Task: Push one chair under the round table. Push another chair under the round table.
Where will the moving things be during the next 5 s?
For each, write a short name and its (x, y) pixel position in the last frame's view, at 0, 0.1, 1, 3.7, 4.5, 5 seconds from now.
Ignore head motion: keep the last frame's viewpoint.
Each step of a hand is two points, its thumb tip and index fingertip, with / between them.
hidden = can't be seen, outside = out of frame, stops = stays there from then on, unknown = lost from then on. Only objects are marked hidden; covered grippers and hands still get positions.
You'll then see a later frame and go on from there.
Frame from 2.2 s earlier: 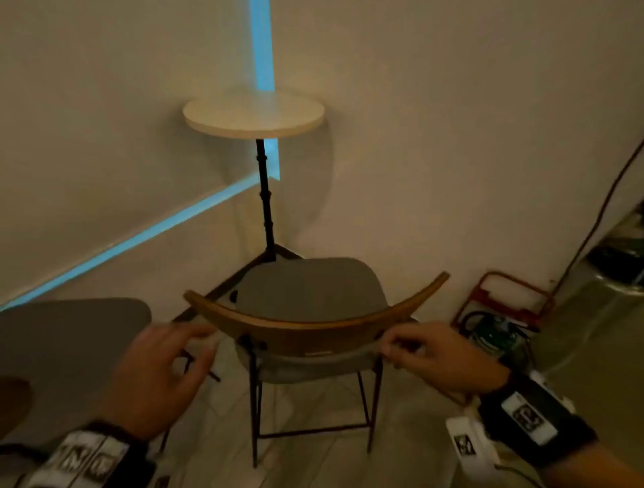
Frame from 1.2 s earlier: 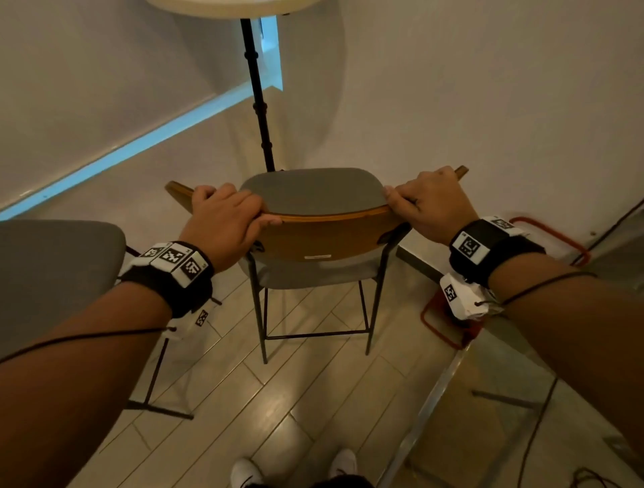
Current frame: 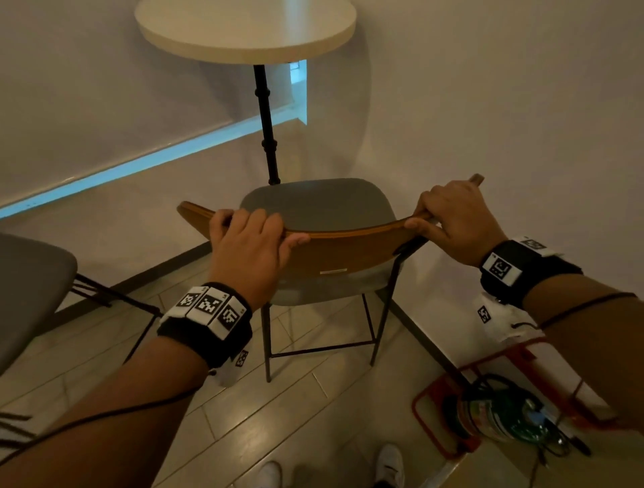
grey chair with wooden backrest: (324, 247) (334, 242) (332, 201) (302, 199) stops
grey chair with wooden backrest: (28, 292) (28, 292) (28, 292) (28, 292) (8, 318) (70, 297)
left hand: (295, 230)/(276, 244) (305, 224)/(285, 239) (334, 168)/(312, 186) unknown
right hand: (409, 214)/(424, 220) (416, 205)/(429, 211) (412, 139)/(416, 148) unknown

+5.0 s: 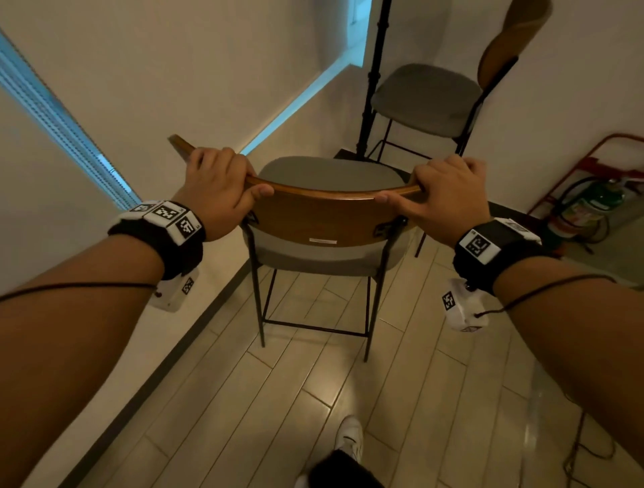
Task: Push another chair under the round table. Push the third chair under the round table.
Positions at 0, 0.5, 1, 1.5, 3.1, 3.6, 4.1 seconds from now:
grey chair with wooden backrest: (322, 221) (337, 182) (332, 155) (328, 152) (348, 142) stops
left hand: (264, 183)/(240, 182) (298, 110)/(277, 115) (285, 69)/(271, 75) (275, 66)/(265, 71) unknown
right hand: (381, 195)/(412, 195) (392, 120)/(418, 133) (361, 79)/(386, 97) (350, 77)/(374, 93) unknown

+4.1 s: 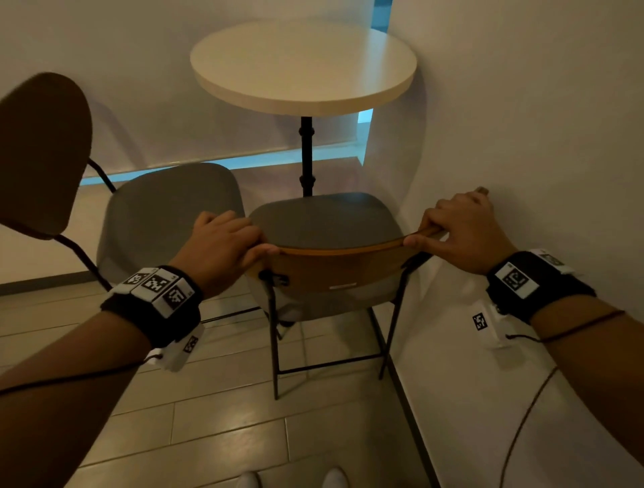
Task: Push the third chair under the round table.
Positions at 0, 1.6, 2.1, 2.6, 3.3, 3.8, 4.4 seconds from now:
grey chair with wooden backrest: (332, 262) (316, 251) stops
grey chair with wooden backrest: (151, 221) (151, 221) (151, 221) (146, 208) (145, 213) (139, 216) (149, 215)

